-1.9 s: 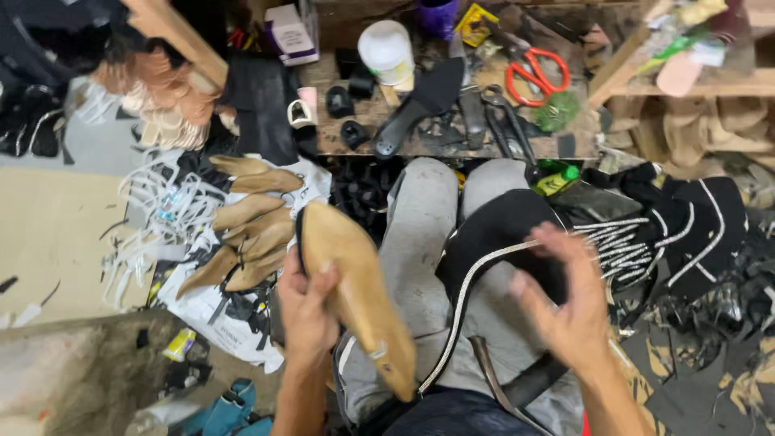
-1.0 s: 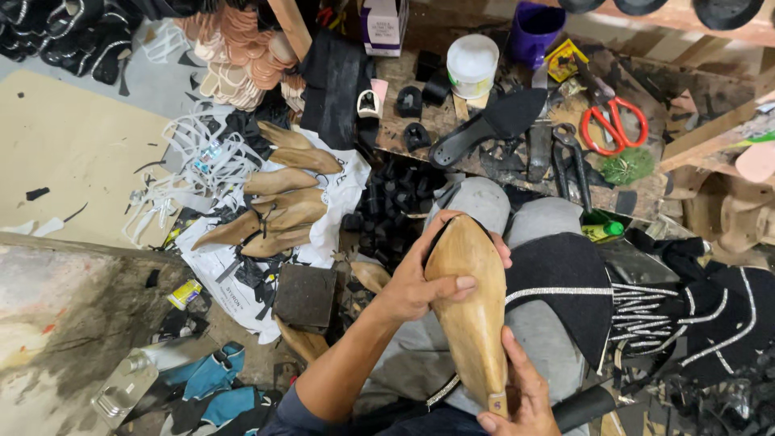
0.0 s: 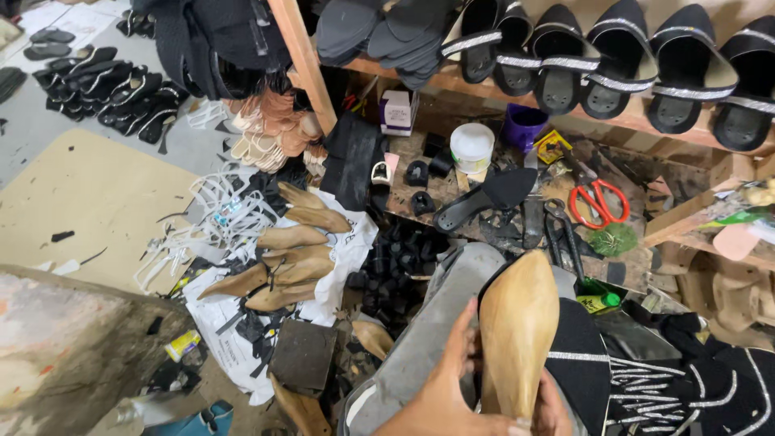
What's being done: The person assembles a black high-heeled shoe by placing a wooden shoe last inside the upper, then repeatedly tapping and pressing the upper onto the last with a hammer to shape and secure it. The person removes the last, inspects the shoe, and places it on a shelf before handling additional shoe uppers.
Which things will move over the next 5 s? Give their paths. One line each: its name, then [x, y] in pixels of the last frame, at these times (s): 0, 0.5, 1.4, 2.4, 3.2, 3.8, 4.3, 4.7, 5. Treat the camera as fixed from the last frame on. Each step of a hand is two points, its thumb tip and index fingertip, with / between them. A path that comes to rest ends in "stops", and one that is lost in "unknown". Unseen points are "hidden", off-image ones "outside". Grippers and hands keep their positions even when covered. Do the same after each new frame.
wooden shoe last with black insole: [518, 339] [461, 361] outside outside outside outside [443, 396] [444, 398] [454, 406]
black shoe upper with rhinestone trim: [579, 351] [547, 358] outside [435, 359] [455, 369] [462, 380] [456, 305] [457, 306] [468, 312]
left hand: [513, 425]/[467, 300] [456, 425]/[409, 316] outside [399, 397]/[408, 390] [412, 404]/[407, 404] [414, 415]/[420, 400] [415, 343]/[420, 344] [418, 342]/[425, 342] [425, 350]/[431, 347]
right hand: [535, 363]/[515, 341] [561, 380]/[652, 359] outside [479, 406]/[470, 405] [491, 424]/[482, 403] outside/[489, 422] [488, 366]/[482, 359] [491, 365]/[486, 364] [500, 378]/[495, 376]

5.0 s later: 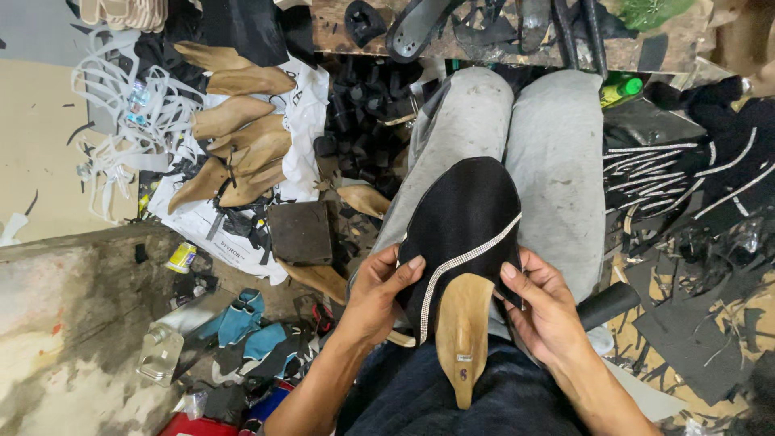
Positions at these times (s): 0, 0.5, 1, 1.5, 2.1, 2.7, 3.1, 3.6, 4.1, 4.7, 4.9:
wooden shoe last with black insole: [463, 315] [446, 329] [443, 341] [441, 348] [541, 355] [582, 411] [589, 419] [600, 425] [620, 323] [498, 147] [484, 141]
black shoe upper with rhinestone trim: [463, 224] [439, 235] [427, 253] [420, 263] [547, 258] [598, 327] [605, 336] [625, 347] [657, 345] [498, 103] [480, 93]
left hand: [419, 263]/[425, 256] [408, 273]/[425, 253] [412, 277]/[418, 252] [409, 272]/[419, 262] [487, 302]/[479, 293] [520, 352]/[513, 350] [523, 362]/[514, 364] [538, 374]/[535, 352] [558, 403]/[575, 313] [484, 182]/[456, 144] [506, 186]/[459, 133]
right hand: [510, 271]/[504, 268] [494, 281]/[498, 279] [491, 290]/[494, 286] [490, 291]/[486, 280] [667, 253]/[604, 206] [678, 242]/[664, 267] [713, 261]/[680, 292] [764, 281]/[691, 299] outside/[703, 240] [519, 197]/[522, 161] [521, 198]/[525, 159]

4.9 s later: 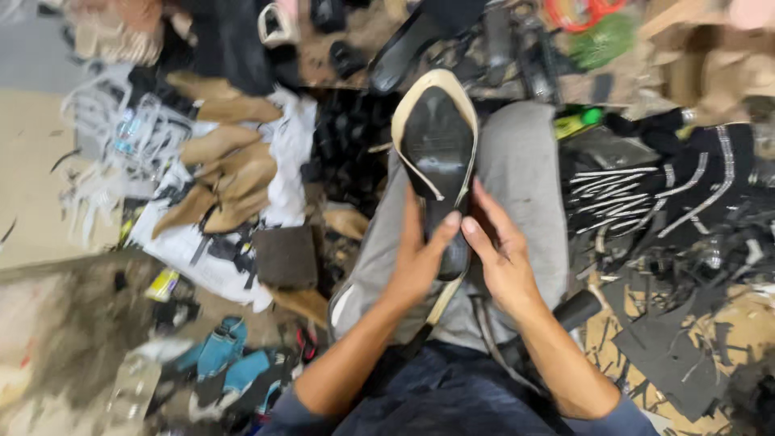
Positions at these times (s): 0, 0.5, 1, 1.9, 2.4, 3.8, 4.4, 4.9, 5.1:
wooden shoe last with black insole: [441, 173] [490, 159] [467, 164] [528, 219] [493, 233] [468, 173] [406, 72] [393, 88] [388, 90]
black shoe upper with rhinestone trim: [436, 133] [542, 159] [546, 149] [496, 95] [462, 111] [453, 122] [378, 22] [349, 57] [341, 58]
cobbler's hammer with black handle: [564, 317] [528, 359] [546, 199] [532, 327] stops
left hand: [459, 212]/[419, 167] [440, 131]/[438, 127] [423, 134]/[421, 133] [457, 177]/[528, 148] [397, 185]/[523, 193] [452, 144]/[434, 97] [373, 11]/outside [318, 53]/[314, 34] [327, 59]/[318, 42]
right hand: [475, 223]/[479, 189] [555, 373]/[526, 329] [514, 231]/[529, 211] [562, 312]/[563, 291] [554, 365]/[533, 296] [554, 237]/[527, 221] [580, 71]/[575, 62] [448, 151]/[462, 91] [495, 117]/[493, 70]

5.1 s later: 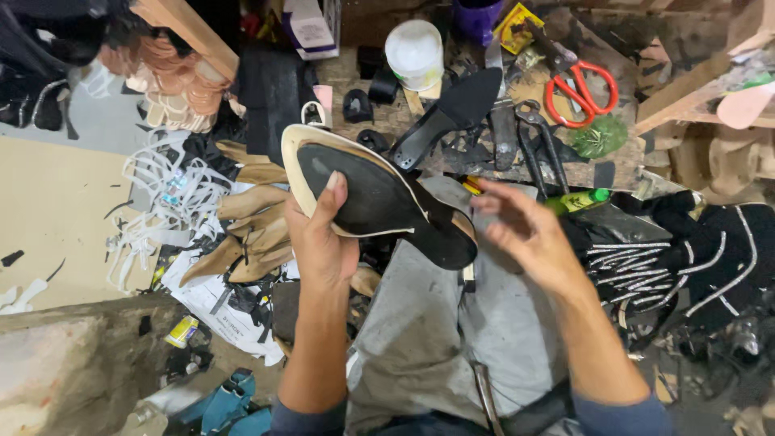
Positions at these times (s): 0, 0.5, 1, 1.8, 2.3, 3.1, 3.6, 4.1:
wooden shoe last with black insole: [387, 203] [390, 163] [414, 214] [461, 362] [438, 328] [470, 351] [488, 374] [475, 361]
black shoe upper with rhinestone trim: [349, 178] [371, 130] [406, 186] [460, 344] [439, 310] [481, 336] [497, 358] [481, 341]
black metal lasting pincers: [539, 145] [540, 132] [626, 133] [548, 304] [499, 289] [484, 294] [548, 339] [500, 320]
left hand: [337, 180]/[331, 165] [365, 124]/[353, 100] [408, 208]/[382, 156] [484, 358]/[488, 330] [459, 323]/[458, 285] [470, 321]/[493, 256] [509, 329]/[517, 282] [489, 329]/[497, 288]
right hand: [485, 226]/[484, 183] [525, 166]/[540, 148] [600, 193]/[610, 175] outside/[514, 406] [445, 432]/[464, 402] [499, 392]/[518, 383] [555, 402]/[549, 388] [508, 359]/[516, 361]

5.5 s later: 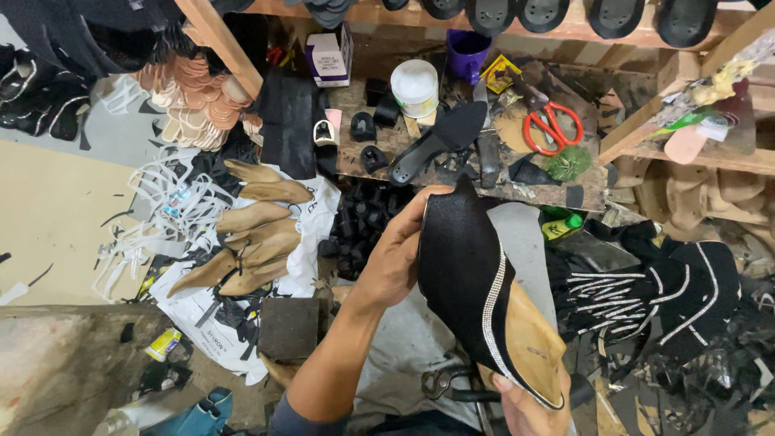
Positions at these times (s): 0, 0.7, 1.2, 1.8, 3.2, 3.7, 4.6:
wooden shoe last with black insole: [523, 333] [453, 225] [490, 245] [499, 239] [472, 221] [432, 261] [455, 216]
black shoe upper with rhinestone trim: [463, 266] [439, 161] [512, 227] [519, 224] [460, 209] [425, 294] [429, 241]
black metal lasting pincers: [460, 386] [461, 373] [508, 343] [549, 249] [556, 309] [436, 367] [422, 285]
left hand: [436, 229]/[456, 199] [412, 204]/[405, 156] [508, 243]/[500, 201] [511, 235]/[521, 201] [467, 218]/[437, 179] [389, 328]/[398, 299] [399, 265]/[405, 235]
right hand: [502, 381]/[524, 326] [460, 393]/[466, 335] [492, 349]/[509, 340] [534, 277]/[543, 270] [536, 301]/[526, 311] [429, 376]/[419, 367] [414, 301]/[427, 295]

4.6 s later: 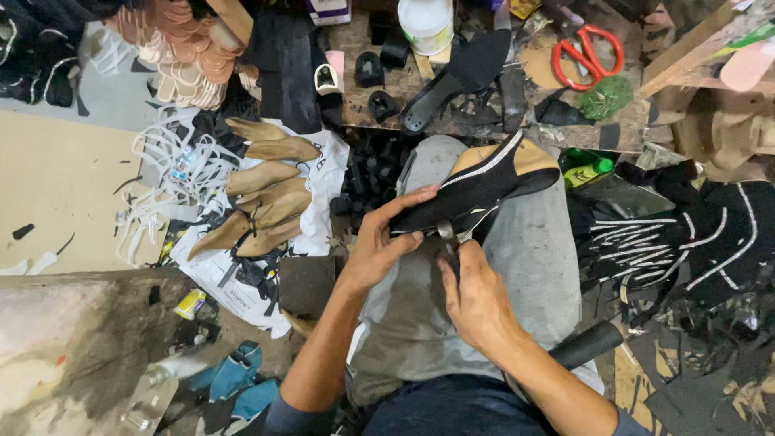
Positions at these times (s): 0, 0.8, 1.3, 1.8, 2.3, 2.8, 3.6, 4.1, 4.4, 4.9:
wooden shoe last with black insole: [490, 170] [504, 176] [525, 212] [466, 192] [466, 181] [522, 193] [528, 184] [539, 170] [558, 169] [568, 180]
black shoe upper with rhinestone trim: [460, 200] [474, 203] [462, 229] [456, 123] [453, 111] [547, 179] [553, 167] [566, 143] [582, 142] [596, 152]
black metal lasting pincers: [452, 248] [453, 248] [481, 316] [477, 291] [484, 288] [595, 255] [568, 208] [568, 177] [585, 175] [587, 192]
left hand: [427, 228]/[433, 194] [442, 235]/[447, 188] [413, 221]/[411, 180] [409, 164]/[481, 175] [413, 151]/[480, 159] [509, 225]/[519, 152] [519, 197]/[524, 142] [542, 162]/[546, 125] [560, 157]/[562, 121] [575, 159]/[578, 126]
right hand: [443, 265]/[457, 258] [453, 261]/[471, 257] [588, 238]/[566, 208] [475, 311]/[476, 287] [482, 298]/[491, 283] [569, 274]/[583, 273] [580, 240]/[583, 219] [592, 209]/[590, 187] [593, 208]/[599, 191] [575, 221]/[589, 215]

